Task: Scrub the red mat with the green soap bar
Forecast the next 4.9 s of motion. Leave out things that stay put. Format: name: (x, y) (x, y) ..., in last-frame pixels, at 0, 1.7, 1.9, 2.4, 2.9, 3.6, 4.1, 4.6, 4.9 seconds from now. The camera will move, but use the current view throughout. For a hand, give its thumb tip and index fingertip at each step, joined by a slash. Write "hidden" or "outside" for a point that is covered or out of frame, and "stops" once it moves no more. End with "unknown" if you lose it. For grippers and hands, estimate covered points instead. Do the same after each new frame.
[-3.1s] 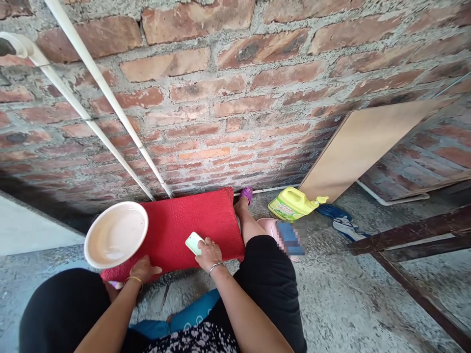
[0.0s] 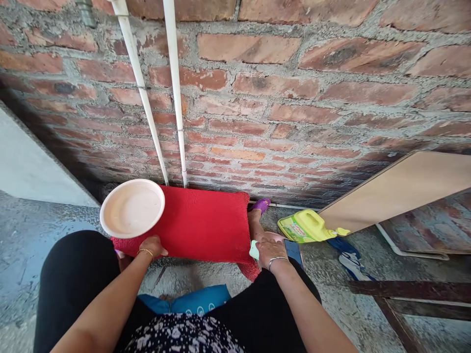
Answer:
green soap bar: hidden hidden (223, 238) (232, 231) (207, 224) (223, 231) (201, 228) (199, 226) (227, 225)

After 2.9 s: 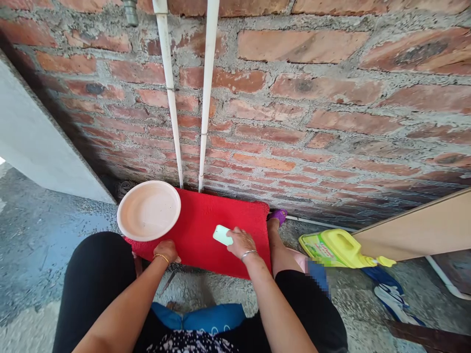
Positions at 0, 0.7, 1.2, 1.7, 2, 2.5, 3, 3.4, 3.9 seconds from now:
green soap bar: (224, 235) (241, 245) (217, 238) (215, 236) (246, 239) (235, 233) (221, 227) (269, 242) (265, 242)
right hand: (234, 247)/(227, 238) (239, 255)/(241, 248) (217, 251)/(220, 243) (215, 249)/(219, 241) (238, 246)/(241, 243) (229, 241)/(234, 237) (219, 238)/(224, 231) (258, 243)/(266, 243) (259, 247)/(265, 246)

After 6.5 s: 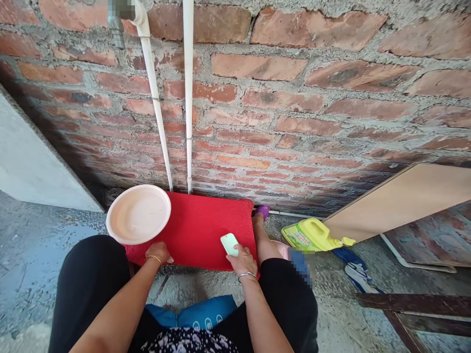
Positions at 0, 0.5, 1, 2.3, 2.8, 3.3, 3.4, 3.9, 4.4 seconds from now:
green soap bar: (230, 245) (229, 245) (235, 244) (239, 243) (238, 241) (199, 237) (214, 235) (207, 230) (199, 225)
right hand: (229, 255)/(232, 248) (229, 256)/(233, 248) (235, 255)/(238, 248) (235, 252)/(239, 247) (231, 248)/(234, 244) (200, 249)/(202, 242) (212, 245)/(214, 240) (206, 240)/(209, 234) (199, 235)/(201, 229)

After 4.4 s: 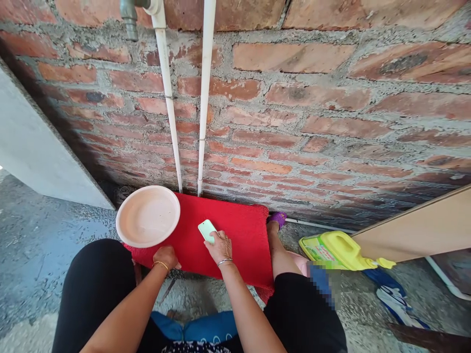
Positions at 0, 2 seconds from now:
green soap bar: (208, 231) (258, 242)
right hand: (208, 242)/(211, 236) (246, 243)/(249, 243)

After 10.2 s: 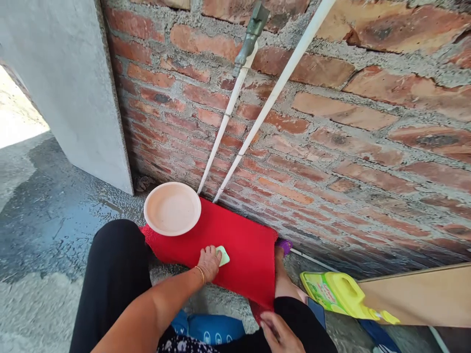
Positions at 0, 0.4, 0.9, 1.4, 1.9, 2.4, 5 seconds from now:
green soap bar: (221, 256) (218, 285) (225, 264) (200, 253) (231, 259) (240, 257) (206, 243)
left hand: (217, 266)/(220, 252) (213, 297)/(219, 279) (194, 271)/(195, 253) (186, 261)/(181, 247) stops

